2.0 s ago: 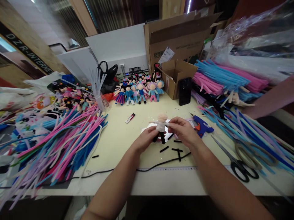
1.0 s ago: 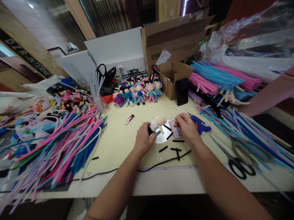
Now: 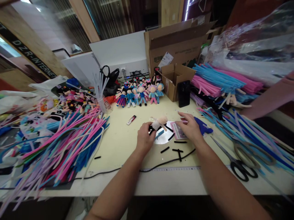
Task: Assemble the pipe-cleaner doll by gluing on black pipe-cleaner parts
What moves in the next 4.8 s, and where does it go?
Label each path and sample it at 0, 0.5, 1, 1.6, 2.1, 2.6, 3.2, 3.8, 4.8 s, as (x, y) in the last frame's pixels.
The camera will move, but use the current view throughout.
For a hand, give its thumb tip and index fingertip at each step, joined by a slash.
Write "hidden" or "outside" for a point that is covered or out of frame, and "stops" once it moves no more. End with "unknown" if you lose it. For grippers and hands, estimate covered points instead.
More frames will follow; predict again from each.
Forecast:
pipe-cleaner doll with white top and black legs: (157, 125) (163, 128) (162, 133) (125, 119) (140, 122) (143, 121) (151, 126) (151, 128) (172, 123)
blue hot glue gun: (203, 126) (203, 126) (203, 126) (203, 126) (203, 126) (203, 126) (199, 126) (208, 121) (203, 117)
left hand: (154, 131)/(153, 125) (162, 135)/(163, 131) (163, 140)/(161, 126) (124, 116)/(128, 118) (143, 121)/(144, 122) (146, 122)/(147, 123) (156, 129)/(157, 127) (155, 130)/(158, 129) (180, 124)/(177, 123)
right hand: (177, 121)/(178, 117) (176, 119)/(173, 115) (174, 120)/(174, 123) (222, 107)/(219, 117) (190, 38)/(191, 53) (180, 66)/(179, 63) (198, 128)/(204, 140) (204, 129)/(209, 133) (198, 122)/(198, 120)

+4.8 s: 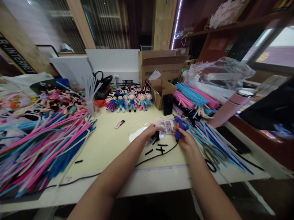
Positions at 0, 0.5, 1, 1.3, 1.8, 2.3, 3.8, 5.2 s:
pipe-cleaner doll with white top and black legs: (157, 128) (159, 129) (151, 124) (143, 130) (140, 131) stops
blue hot glue gun: (181, 125) (189, 120) (187, 115) (171, 120) (164, 126) (163, 128) stops
left hand: (164, 129)/(161, 128) (164, 130)/(161, 129) (157, 125)/(158, 125) (145, 130)/(148, 134) (145, 134)/(147, 133) (143, 137)/(143, 136) stops
right hand: (178, 128)/(178, 127) (186, 124)/(186, 124) (185, 115)/(180, 117) (172, 120)/(165, 124) (162, 129)/(158, 132) (159, 129)/(157, 135) stops

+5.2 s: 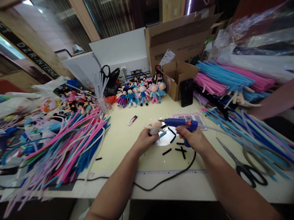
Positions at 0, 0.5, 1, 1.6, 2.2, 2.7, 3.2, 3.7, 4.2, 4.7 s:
blue hot glue gun: (182, 124) (182, 124) (181, 125) (180, 125) (177, 126) stops
right hand: (176, 126)/(177, 133) (176, 126)/(177, 133) (175, 127)/(177, 134) (174, 128)/(177, 134) (172, 129)/(178, 136) (171, 130)/(174, 135) (170, 131)/(170, 134) (170, 131)/(172, 137) (170, 130)/(173, 136) (171, 129)/(173, 134)

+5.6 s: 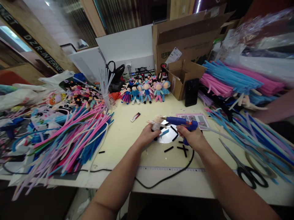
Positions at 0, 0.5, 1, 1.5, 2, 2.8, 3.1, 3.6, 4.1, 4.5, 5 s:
pipe-cleaner doll with white top and black legs: (156, 126) (156, 126) (156, 125) (156, 126) (155, 124) (164, 134) (161, 132) (161, 132) (158, 130) stops
blue hot glue gun: (182, 122) (183, 122) (181, 123) (182, 122) (206, 116) (206, 124) (209, 126) (213, 127) (205, 119) (208, 121) (205, 125)
left hand: (161, 132)/(160, 130) (161, 132)/(160, 130) (161, 131)/(159, 130) (161, 131)/(159, 130) (161, 128)/(160, 124) (170, 141)/(170, 138) (169, 138)/(168, 134) (167, 138)/(167, 134) (165, 135)/(165, 131) stops
right hand: (176, 125)/(178, 131) (178, 125)/(177, 131) (176, 126)/(176, 133) (177, 125)/(177, 131) (201, 115)/(198, 119) (200, 125)/(202, 128) (201, 132)/(206, 131) (207, 136)/(211, 133) (198, 126)/(202, 122) (201, 128)/(206, 124) (200, 133)/(204, 130)

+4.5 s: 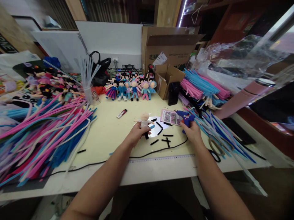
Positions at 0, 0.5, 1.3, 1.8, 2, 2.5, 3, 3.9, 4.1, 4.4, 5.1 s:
pipe-cleaner doll with white top and black legs: (144, 124) (145, 125) (144, 124) (143, 123) (137, 121) (126, 117) (126, 117) (134, 120) (134, 120) (135, 121) (137, 121)
short black pipe-cleaner piece: (159, 125) (159, 125) (159, 125) (160, 125) (149, 123) (140, 121) (140, 121) (142, 125) (142, 126) (143, 126) (148, 120)
left hand: (151, 127)/(150, 124) (151, 128)/(151, 124) (150, 128)/(150, 125) (150, 127)/(149, 123) (145, 123)/(144, 120) (136, 118)/(133, 115) (136, 118)/(131, 115) (142, 122)/(140, 119) (142, 122)/(140, 120) (143, 123)/(141, 119) (144, 123)/(143, 123)
right hand: (181, 123)/(184, 120) (180, 127)/(183, 125) (182, 133)/(182, 132) (166, 128)/(165, 130) (153, 126)/(153, 127) (151, 122)/(151, 123) (148, 124)/(149, 127) (145, 128)/(144, 127) (145, 128)/(144, 128) (144, 128)/(144, 129) (147, 123)/(146, 115)

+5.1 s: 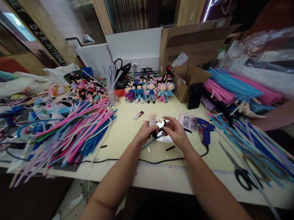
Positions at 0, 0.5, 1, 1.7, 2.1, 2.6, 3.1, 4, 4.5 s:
pipe-cleaner doll with white top and black legs: (153, 124) (154, 125) (155, 124) (154, 124) (159, 128) (160, 128) (160, 128) (161, 130) (162, 131)
left hand: (160, 126)/(159, 127) (164, 130)/(162, 126) (163, 130)/(160, 129) (163, 128)/(161, 127) (165, 131)/(165, 126) (164, 131)/(164, 127) (164, 131)/(165, 127) (165, 133)/(165, 131) (168, 135)/(166, 135)
right hand: (163, 128)/(163, 119) (162, 126)/(164, 120) (165, 124)/(165, 121) (166, 125)/(168, 118) (168, 124)/(168, 119) (168, 124)/(168, 119) (168, 125)/(166, 119) stops

